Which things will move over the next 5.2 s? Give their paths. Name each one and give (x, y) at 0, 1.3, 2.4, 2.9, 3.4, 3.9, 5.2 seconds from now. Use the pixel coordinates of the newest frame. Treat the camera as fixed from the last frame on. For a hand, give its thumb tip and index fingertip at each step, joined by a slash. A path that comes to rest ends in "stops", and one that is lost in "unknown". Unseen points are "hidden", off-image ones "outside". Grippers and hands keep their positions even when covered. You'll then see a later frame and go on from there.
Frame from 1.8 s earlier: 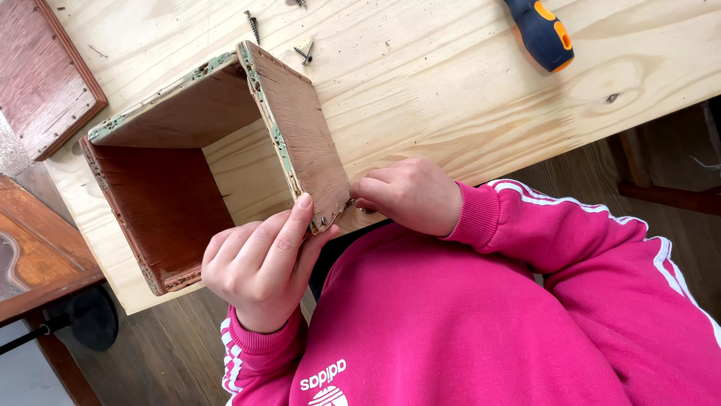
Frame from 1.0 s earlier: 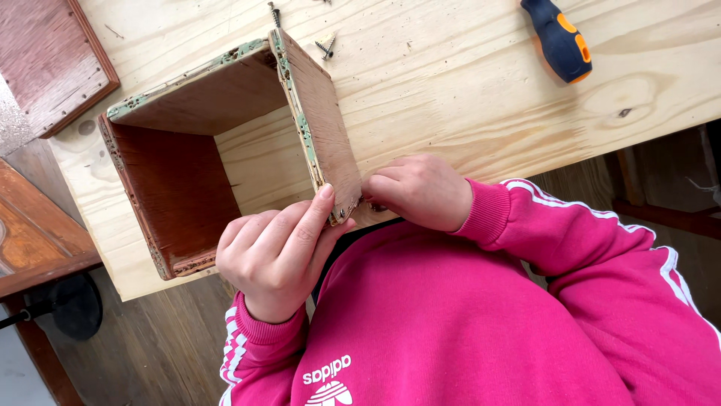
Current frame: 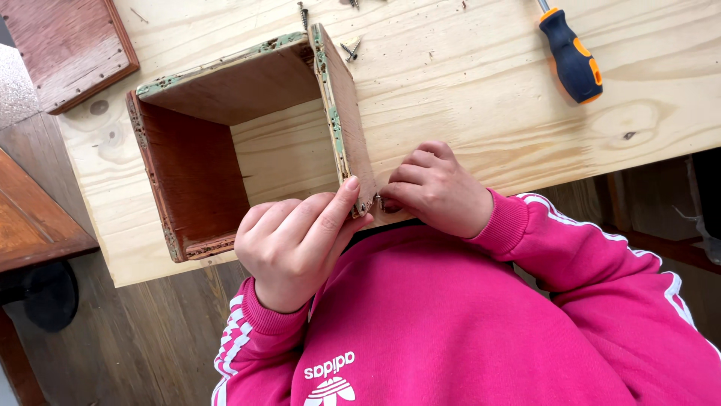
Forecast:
open wooden box frame: (248, 147) (241, 149) (238, 155) (241, 158) (235, 159) (242, 148) (266, 144)
navy and orange screwdriver: (566, 47) (566, 47) (567, 187) (549, 182) (546, 177) (543, 175) (547, 153)
left hand: (373, 205)/(354, 183) (363, 212)/(349, 186) (363, 214)/(345, 190) (358, 215)/(342, 193) (392, 243)/(395, 237) (381, 238)/(378, 197) (383, 243)/(389, 215)
right hand: (383, 195)/(385, 194) (383, 197)/(385, 189) (654, 165)/(622, 170) (623, 163)/(595, 165) (621, 158)/(595, 162) (621, 154)/(593, 160) (618, 120)/(585, 136)

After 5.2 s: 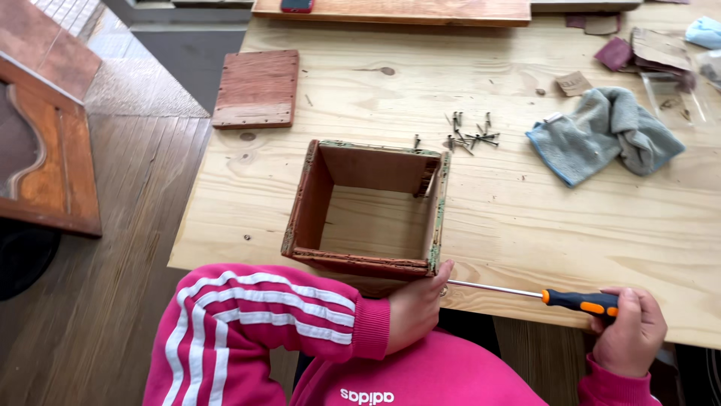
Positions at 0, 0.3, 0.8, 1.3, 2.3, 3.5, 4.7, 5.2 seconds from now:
navy and orange screwdriver: (570, 301) (572, 300) (577, 306) (563, 295) (563, 294) (565, 312) (564, 290) (564, 288)
left hand: (423, 322)/(433, 301) (424, 323)/(432, 303) (427, 312)/(440, 290) (416, 319)/(438, 296) (417, 276)/(427, 221) (386, 253)/(433, 219) stops
right hand: (629, 293)/(603, 296) (638, 304)/(609, 294) (636, 312)/(621, 300) (614, 312)/(608, 286) (606, 301)/(601, 290) (619, 312)/(607, 316) (624, 285)/(603, 294) (610, 309)/(611, 276)

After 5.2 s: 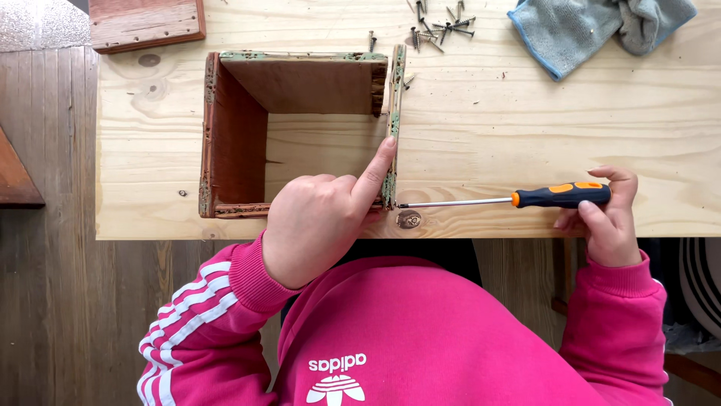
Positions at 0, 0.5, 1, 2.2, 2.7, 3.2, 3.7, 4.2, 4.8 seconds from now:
open wooden box frame: (302, 133) (302, 133) (306, 118) (311, 98) (333, 111) (341, 121) (335, 124) (318, 96) (322, 102)
navy and orange screwdriver: (545, 197) (545, 209) (602, 205) (641, 171) (579, 189) (559, 173) stops
dark metal screw: (397, 205) (393, 207) (405, 197) (412, 156) (436, 206) (437, 201) (457, 138) (480, 69) hidden
left hand: (344, 193)/(390, 144) (380, 202)/(389, 145) (375, 205)/(350, 134) (333, 173)/(251, 84) (407, 212)/(403, 136) (382, 183)/(436, 153) (393, 181)/(432, 145) (394, 214)/(392, 173) (323, 155)/(305, 123)
right hand: (591, 213)/(596, 177) (596, 209)/(576, 200) (683, 205)/(650, 193) (710, 166)/(696, 149) (618, 206)/(626, 194) (495, 195)/(494, 185) (428, 206)/(434, 199) (476, 97)/(472, 103) (425, 80)/(427, 72)

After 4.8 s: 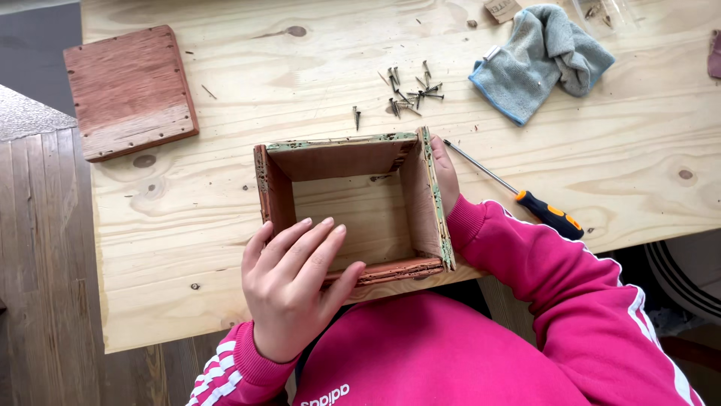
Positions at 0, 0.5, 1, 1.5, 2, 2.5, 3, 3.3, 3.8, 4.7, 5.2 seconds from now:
open wooden box frame: (351, 210) (364, 205) (376, 222) (377, 225) (377, 213) (380, 216) (360, 203) (386, 222) (384, 219) (387, 214) (388, 210)
left hand: (358, 255)/(339, 230) (361, 251)/(353, 242) (472, 309)/(455, 260) (433, 262)/(466, 250) (429, 255)/(477, 225) (446, 256)/(480, 228) (469, 241)/(473, 160) (417, 147)/(447, 104) (417, 129)/(437, 108) (419, 132)/(435, 119) (419, 133)/(436, 120)
right hand: (413, 149)/(414, 143) (419, 150)/(418, 146) (425, 144)/(419, 147) (427, 145)/(419, 150) (424, 135)/(419, 139) (424, 133)/(417, 137) (427, 137)/(421, 143) (429, 130)/(418, 138) (428, 129)/(418, 140) (446, 125)/(448, 121) (434, 130)/(438, 126)

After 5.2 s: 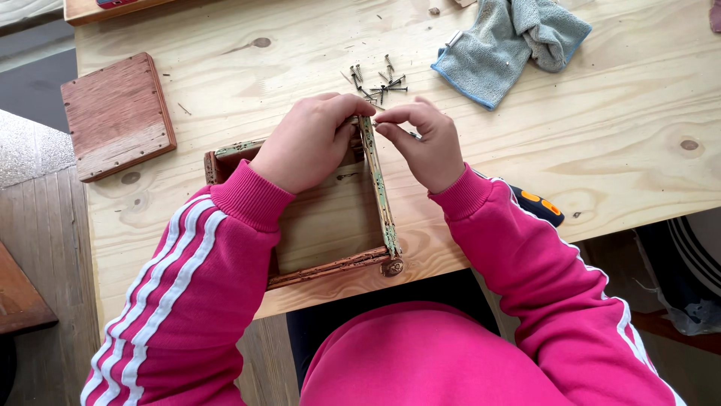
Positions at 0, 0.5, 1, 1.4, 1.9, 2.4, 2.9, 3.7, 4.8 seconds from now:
navy and orange screwdriver: (526, 201) (526, 201) (526, 201) (504, 189) (545, 147) (542, 123) (530, 120) (533, 96) (530, 87)
left hand: (354, 128)/(370, 113) (351, 127)/(369, 113) (350, 125)/(369, 112) (343, 125)/(367, 113) (342, 126)/(369, 110) (343, 127)/(366, 113) (344, 126)/(367, 114) (341, 128)/(369, 114) (340, 133)/(367, 116)
right hand: (375, 124)/(378, 120) (379, 115)/(378, 130) (379, 118)/(379, 124) (474, 177)/(493, 151) (568, 154)/(579, 138) (578, 98)/(589, 100) (560, 96)/(571, 100) (559, 68)/(573, 71) (570, 75)/(566, 57)

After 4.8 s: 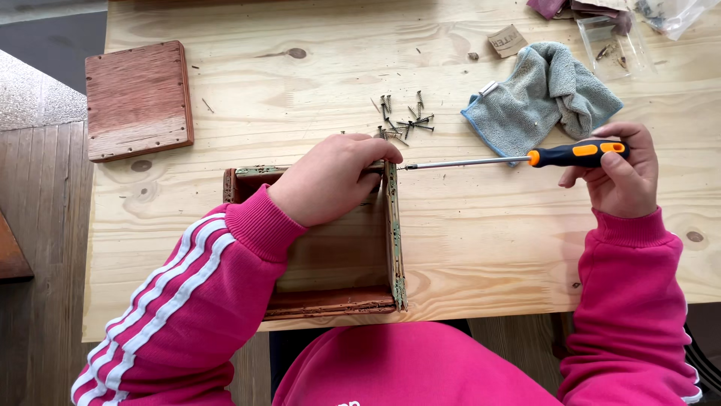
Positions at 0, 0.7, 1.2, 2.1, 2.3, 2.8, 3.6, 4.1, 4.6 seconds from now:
navy and orange screwdriver: (560, 156) (563, 160) (563, 159) (554, 152) (557, 158) (551, 149) (553, 150) (549, 159) (545, 150)
right hand: (602, 156)/(601, 136) (604, 159)/(612, 132) (594, 170)/(610, 135) (641, 144)/(593, 138) (628, 144)/(597, 148) (617, 142)/(586, 128) (600, 149)/(590, 126) (620, 141)/(583, 157) (608, 140)/(572, 133)

